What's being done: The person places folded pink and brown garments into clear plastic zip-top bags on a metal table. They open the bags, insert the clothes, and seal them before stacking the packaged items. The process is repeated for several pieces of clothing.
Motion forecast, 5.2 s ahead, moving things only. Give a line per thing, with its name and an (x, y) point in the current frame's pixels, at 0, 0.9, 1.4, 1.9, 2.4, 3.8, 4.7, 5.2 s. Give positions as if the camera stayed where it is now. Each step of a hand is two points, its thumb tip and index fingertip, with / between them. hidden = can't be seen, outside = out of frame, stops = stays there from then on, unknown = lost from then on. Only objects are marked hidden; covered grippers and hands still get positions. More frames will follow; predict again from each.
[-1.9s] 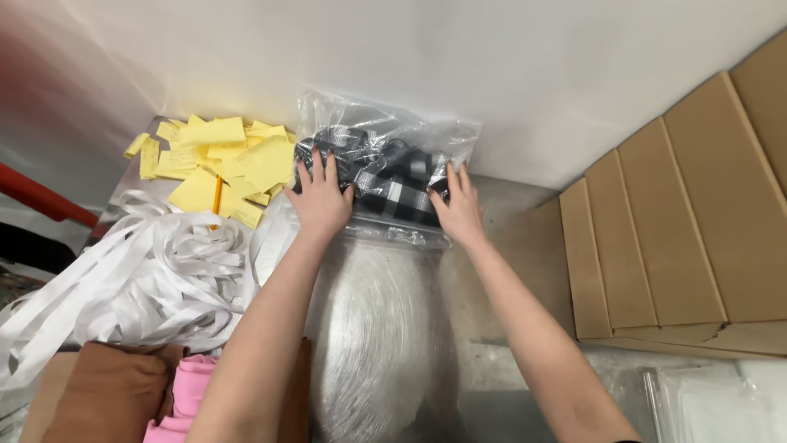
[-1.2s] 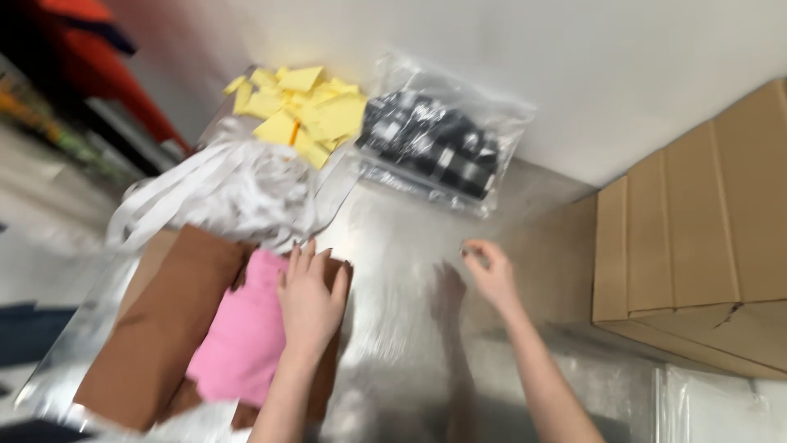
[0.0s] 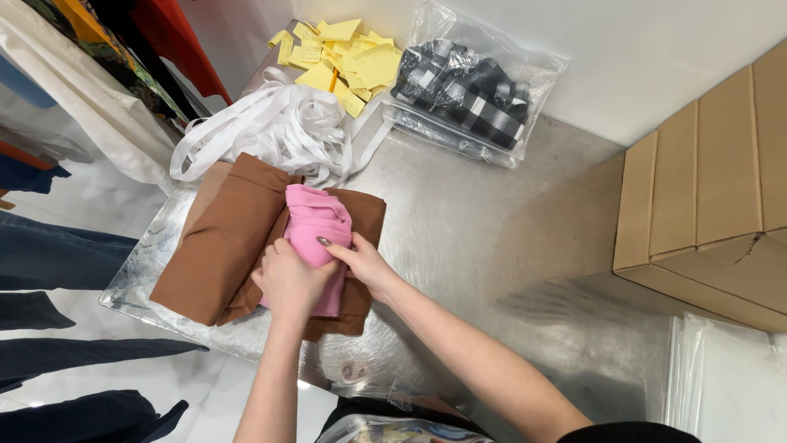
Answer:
folded bright pink garment: (316, 240) (417, 239) stops
clear plastic zip-top bag: hidden hidden (760, 414) (754, 425) (760, 432) (571, 381) (563, 379) (620, 364)
left hand: (341, 264)/(291, 248) (432, 266)/(402, 225) (560, 325)/(560, 295) (564, 346)/(568, 315) (562, 346)/(569, 318) (537, 363)/(545, 331) (555, 332)/(561, 333) (598, 320)/(588, 324)
right hand: (323, 241)/(329, 236) (453, 244)/(468, 233) (688, 401)/(712, 405) (697, 438)/(707, 438) (689, 438)/(699, 435) (614, 412)/(617, 422) (584, 360)/(597, 343) (691, 385)/(681, 386)

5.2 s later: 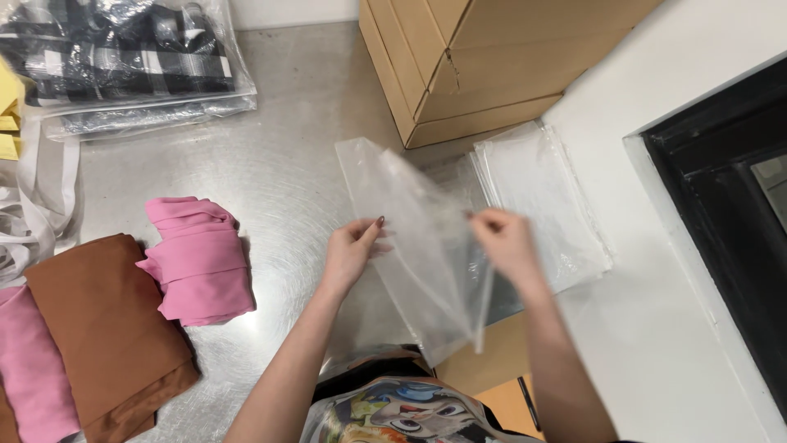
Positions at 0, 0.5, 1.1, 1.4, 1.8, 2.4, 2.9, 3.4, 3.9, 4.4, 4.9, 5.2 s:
folded bright pink garment: (199, 262) (199, 262) (199, 262) (199, 262) (199, 262) (199, 262) (199, 262) (199, 262) (199, 262) (199, 262) (208, 256) (220, 249)
clear plastic zip-top bag: (418, 246) (421, 227) (326, 274) (321, 273) (370, 239) (349, 256) (409, 246) (442, 231) (435, 230) (443, 227) (433, 229) (432, 229)
left hand: (386, 220)/(387, 226) (354, 202)/(367, 210) (253, 254)/(265, 261) (243, 257)/(255, 266) (291, 241)/(299, 256) (262, 257)/(265, 267) (315, 244)/(317, 248) (378, 224)/(380, 232) (365, 232)/(363, 244) (318, 226)/(297, 228) (252, 260)/(165, 254) (242, 261)/(187, 249)
right hand: (475, 222)/(470, 229) (427, 224)/(429, 234) (429, 212)/(439, 202) (411, 235)/(418, 237) (480, 205)/(490, 208) (447, 213)/(463, 201) (516, 215)/(516, 213) (400, 247)/(411, 229) (393, 249)/(397, 253) (414, 218)/(422, 235) (373, 224)/(387, 234) (372, 226)/(385, 235)

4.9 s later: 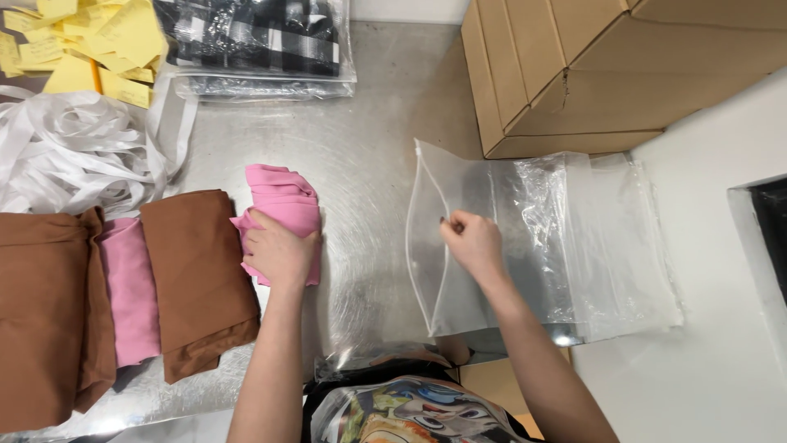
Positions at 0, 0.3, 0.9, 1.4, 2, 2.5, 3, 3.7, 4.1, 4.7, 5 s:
folded bright pink garment: (282, 223) (292, 218) (377, 250) (403, 246) (473, 222) (533, 232) (527, 234) (527, 234) (527, 234) (509, 220) (489, 239)
clear plastic zip-top bag: (504, 241) (502, 241) (502, 240) (494, 242) (487, 238) (476, 226) (458, 248) (436, 266) (433, 257) (414, 222) (410, 212)
left hand: (321, 235)/(249, 213) (311, 234)/(266, 212) (397, 263)/(376, 228) (416, 252)/(392, 223) (486, 223)/(457, 207) (543, 230)/(511, 212) (393, 215)/(400, 220) (328, 198)/(318, 201) (329, 173)/(328, 175) (329, 174)/(330, 178) (305, 248)/(307, 252)
right hand: (442, 224)/(453, 237) (440, 226)/(450, 238) (438, 227)/(447, 236) (451, 233)/(455, 239) (417, 250)/(417, 256) (397, 244)/(411, 261) (378, 248)/(382, 257) (331, 186)/(330, 179) (330, 164)/(329, 167) (345, 108)/(346, 111) (364, 81)/(365, 87)

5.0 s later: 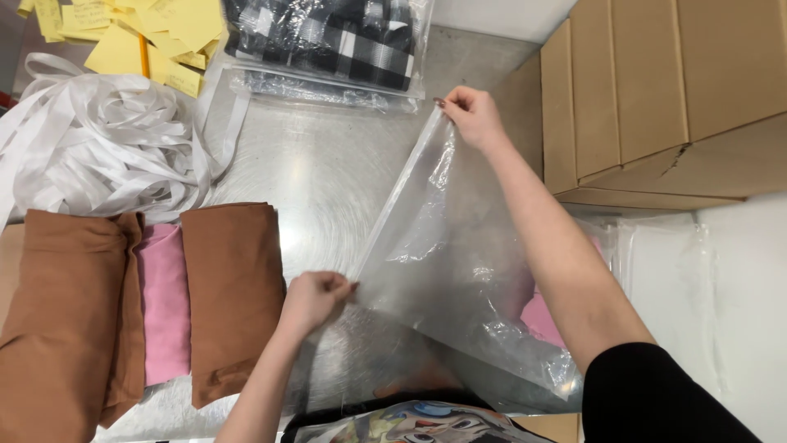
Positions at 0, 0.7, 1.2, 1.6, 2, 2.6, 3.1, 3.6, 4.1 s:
folded bright pink garment: (550, 302) (569, 289) (569, 289) (569, 289) (569, 289) (571, 285) (568, 281) (553, 277) (493, 255)
clear plastic zip-top bag: (473, 265) (461, 252) (455, 248) (454, 247) (461, 251) (513, 253) (518, 273) (501, 268) (448, 253)
left hand: (356, 287)/(355, 289) (371, 278)/(368, 289) (371, 278)/(365, 289) (365, 275)/(359, 288) (380, 279)/(375, 293) (625, 383)/(614, 363) (570, 356)/(584, 316) (529, 307)/(500, 268) (411, 271)/(362, 248)
right hand: (441, 107)/(441, 114) (472, 260)/(498, 237) (462, 258)/(490, 231) (439, 247)/(460, 215) (460, 241)/(465, 224) (603, 294)/(598, 298) (608, 309)/(618, 305) (579, 289)/(573, 291) (518, 311)/(496, 335)

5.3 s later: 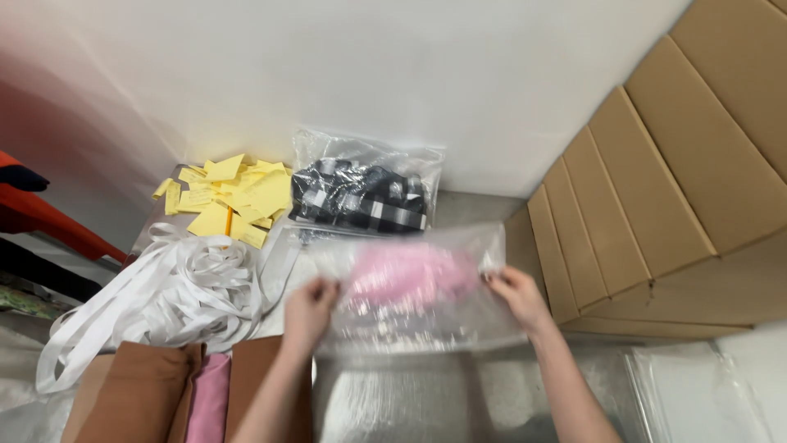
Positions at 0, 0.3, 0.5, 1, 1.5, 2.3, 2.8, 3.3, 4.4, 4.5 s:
folded bright pink garment: (412, 276) (372, 146) (367, 171) (373, 171) (362, 169) stops
clear plastic zip-top bag: (412, 295) (377, 161) (368, 182) (370, 184) (363, 191) stops
clear plastic zip-top bag: hidden hidden hidden hidden (710, 426) outside outside outside outside outside
left hand: (333, 288)/(334, 291) (294, 142)/(285, 142) (329, 157)/(308, 129) (340, 167)/(332, 143) (362, 198)/(347, 171) outside/(506, 404) outside/(502, 405) outside/(506, 419) (440, 418)/(436, 423) (424, 413)/(418, 419)
right hand: (488, 282)/(486, 278) (444, 154)/(445, 155) (424, 182)/(429, 179) (394, 174)/(406, 150) (493, 302)/(495, 288) outside outside outside outside outside

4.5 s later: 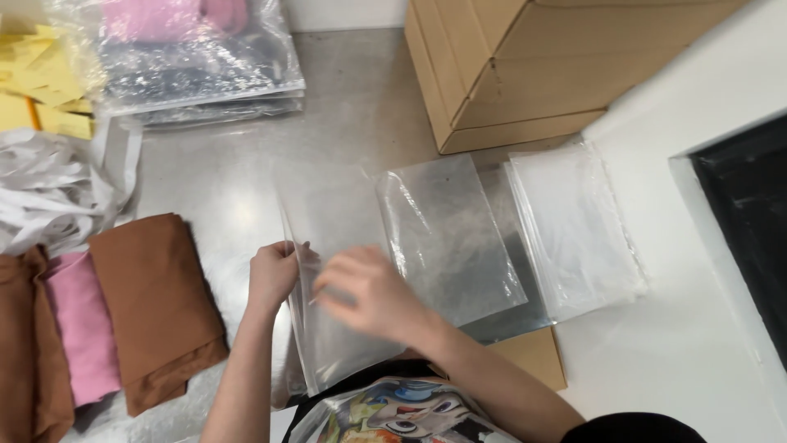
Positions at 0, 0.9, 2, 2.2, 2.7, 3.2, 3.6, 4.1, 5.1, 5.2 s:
clear plastic zip-top bag: (400, 265) (370, 259) (289, 272) (283, 280) (292, 278) (308, 267) (315, 258) (306, 244) (215, 174) (214, 170)
folded brown garment: (156, 313) (156, 313) (155, 302) (161, 301) (208, 286) (219, 283) (184, 303) (305, 281) (382, 192) (384, 184)
left hand: (311, 245)/(311, 253) (322, 269)/(321, 264) (162, 298)/(104, 301) (173, 296)/(111, 303) (208, 275)/(159, 284) (226, 276)/(189, 278) (194, 291)/(171, 280) (307, 260)/(299, 253) (367, 176)/(360, 188) (371, 175)/(368, 185)
right hand: (319, 297)/(321, 291) (313, 262)/(338, 262) (298, 236)/(315, 252) (290, 241)/(309, 255) (293, 243)/(312, 254) (296, 243)/(318, 253) (297, 240)/(320, 251) (275, 258)/(287, 269) (175, 286)/(193, 309) (181, 279)/(200, 301)

